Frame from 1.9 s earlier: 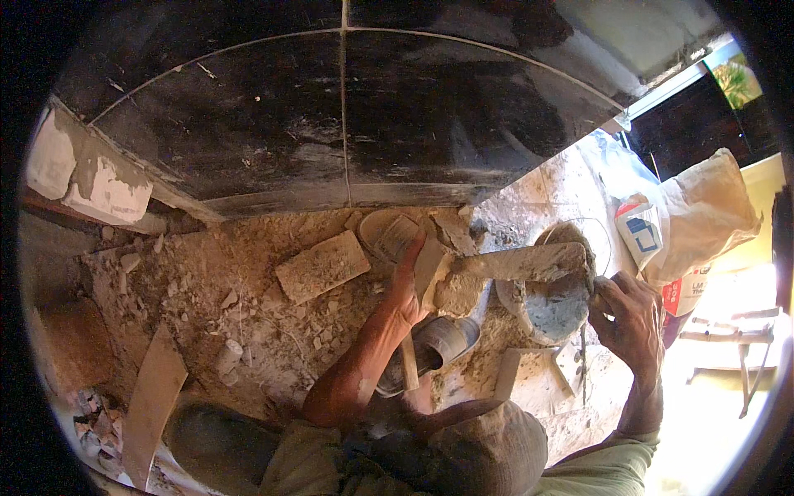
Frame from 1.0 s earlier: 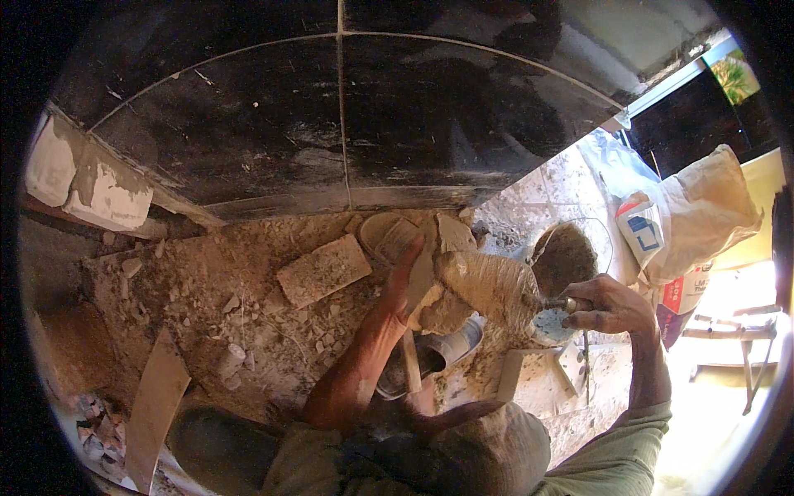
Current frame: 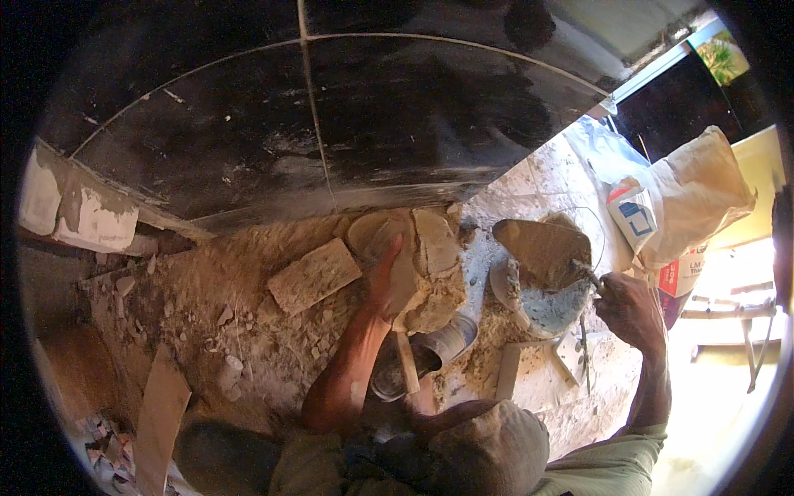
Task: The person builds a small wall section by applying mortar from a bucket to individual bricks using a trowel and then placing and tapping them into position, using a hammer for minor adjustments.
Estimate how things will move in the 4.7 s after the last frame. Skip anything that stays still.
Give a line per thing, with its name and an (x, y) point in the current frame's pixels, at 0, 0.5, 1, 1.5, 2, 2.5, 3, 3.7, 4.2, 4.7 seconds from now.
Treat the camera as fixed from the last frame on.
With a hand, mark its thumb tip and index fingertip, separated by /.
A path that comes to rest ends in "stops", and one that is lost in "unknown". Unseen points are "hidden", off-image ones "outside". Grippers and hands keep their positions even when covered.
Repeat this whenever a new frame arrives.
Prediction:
mortar-coated white brick: (429, 270) (386, 267) (329, 263) (313, 259) (265, 253) (260, 252) (272, 248) (288, 246) (296, 253) (281, 250)
trowel with wooden handle: (555, 257) (562, 273) (561, 289) (559, 302) stops
gray slide sandal: (375, 234) (375, 234) (375, 234) (375, 234) (417, 274) (618, 328) (610, 259) stops
gray slide sandal: (431, 351) (431, 351) (431, 351) (431, 351) (431, 351) (431, 351) (431, 351) (446, 346) (597, 367) (630, 353)
left hand: (398, 239)/(421, 232) (354, 230)/(396, 224) (307, 231)/(351, 231) (294, 239)/(348, 241) (251, 254)/(283, 225) (246, 245)/(288, 220) (263, 237)/(305, 220) (281, 234)/(328, 225) (262, 238)/(298, 222) (248, 240)/(266, 227)
right hand: (598, 304)/(608, 297) (595, 323)/(602, 319) (592, 328)/(597, 328) (395, 262)/(397, 255) (447, 280)/(434, 269) (636, 337)/(625, 328) (663, 306)/(666, 306) (452, 350)/(460, 328) (641, 338)/(644, 322) (654, 283)/(668, 262)

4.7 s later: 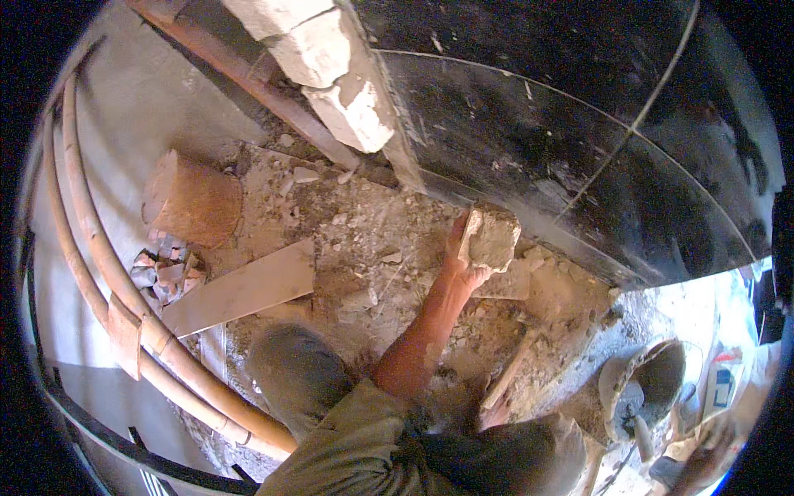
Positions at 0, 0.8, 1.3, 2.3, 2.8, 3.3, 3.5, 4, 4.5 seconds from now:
mortar-coated white brick: (490, 238) (390, 168) (408, 161) (403, 158) (405, 158) (400, 158) (398, 165) (393, 169) (390, 166)
left hand: (469, 212)/(489, 213) (362, 173)/(378, 163) (374, 167)/(398, 160) (361, 159)/(400, 152) (380, 158)/(405, 159) (377, 161)/(409, 163) (371, 165)/(407, 168) (364, 167)/(403, 172) (360, 165)/(396, 171)
right hand: (711, 433)/(728, 421) (599, 331)/(606, 318) (612, 317)/(622, 304) (603, 322)/(611, 306) (594, 322)/(602, 308) (580, 326)/(590, 314) (566, 328)/(574, 316) (554, 333)/(563, 322) (547, 334)/(555, 324)

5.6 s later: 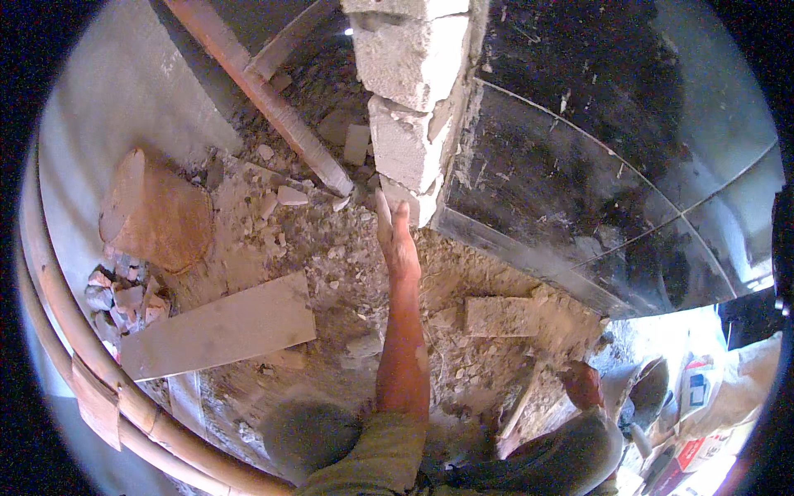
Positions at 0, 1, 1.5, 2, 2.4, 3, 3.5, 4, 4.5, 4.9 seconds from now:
claw hammer with wooden handle: (521, 399) (521, 399) (521, 399) (521, 399) (521, 399) (521, 399) (521, 399) (521, 399) (538, 388) (561, 371)
left hand: (403, 201)/(385, 194) (431, 214)/(387, 190) (429, 213)/(384, 187) (429, 211)/(378, 189) (425, 210)/(377, 189) (427, 210)/(384, 187) (430, 208)/(392, 182) (430, 208)/(386, 179) (431, 211)/(374, 174) (430, 210)/(384, 178)
right hand: (562, 376)/(568, 368) (547, 375)/(552, 367) (543, 380)/(548, 371) (544, 378)/(549, 370) (547, 377)/(551, 370) (550, 364)/(554, 354) (550, 381)/(554, 371) (541, 395)/(550, 384) (533, 393)/(545, 382) (554, 392)/(566, 377)

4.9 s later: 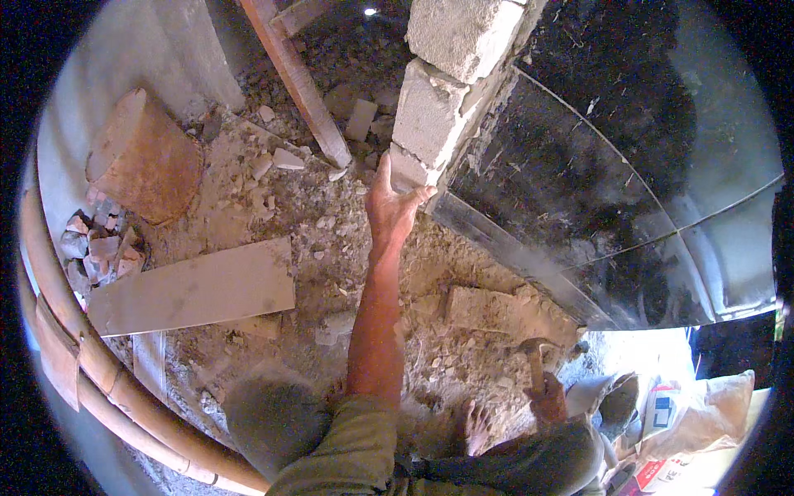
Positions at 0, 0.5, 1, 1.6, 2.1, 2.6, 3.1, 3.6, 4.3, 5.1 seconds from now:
mortar-coated white brick: (412, 171) (412, 174) (411, 173) (416, 172) (428, 170) (428, 167) (415, 166) (441, 167) (413, 172) (418, 172)
claw hammer with wooden handle: (537, 372) (489, 277) (458, 239) (471, 232) (397, 229) (389, 215) (367, 224) (391, 205) (427, 259) (487, 230)
left hand: (434, 190)/(392, 152) (438, 192)/(396, 154) (430, 192)/(389, 156) (437, 192)/(397, 153) (448, 204)/(410, 168) (404, 177)/(411, 161) (414, 204)/(408, 176) (441, 207)/(417, 187) (440, 188)/(400, 163) (424, 164)/(398, 149)
right hand: (527, 392)/(540, 379) (473, 288)/(478, 274) (439, 237)/(438, 239) (448, 249)/(456, 238) (464, 255)/(439, 217) (474, 228)/(442, 196) (457, 235)/(423, 205) (465, 222)/(439, 190) (474, 280)/(462, 235) (462, 230)/(463, 229)

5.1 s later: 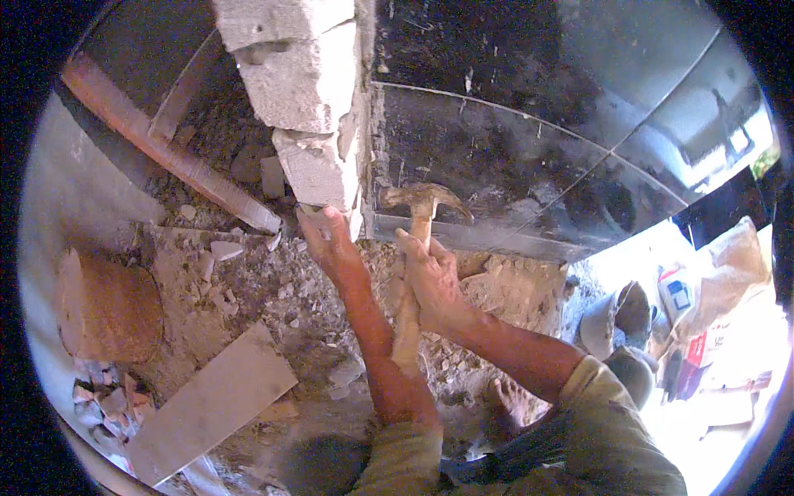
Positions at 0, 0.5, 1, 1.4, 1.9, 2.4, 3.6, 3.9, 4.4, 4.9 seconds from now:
claw hammer with wooden handle: (418, 248) (392, 251) (417, 264) (374, 268) (360, 231) (363, 238) (378, 275) (371, 251) (365, 269) (457, 282)
left hand: (335, 209)/(308, 203) (334, 206)/(311, 200) (336, 206)/(307, 206) (338, 206)/(317, 214) (341, 206)/(339, 201) (346, 205)/(331, 203) (347, 223)/(316, 214) (340, 223)/(327, 210) (346, 220)/(322, 211) (344, 221)/(312, 213)
right hand: (400, 251)/(401, 248) (383, 230)/(376, 247) (406, 269)/(404, 269) (412, 273)/(388, 250) (394, 242)/(368, 227) (395, 231)/(365, 213) (406, 281)/(377, 261) (395, 254)/(366, 237) (388, 259)/(366, 244) (473, 293)/(455, 270)

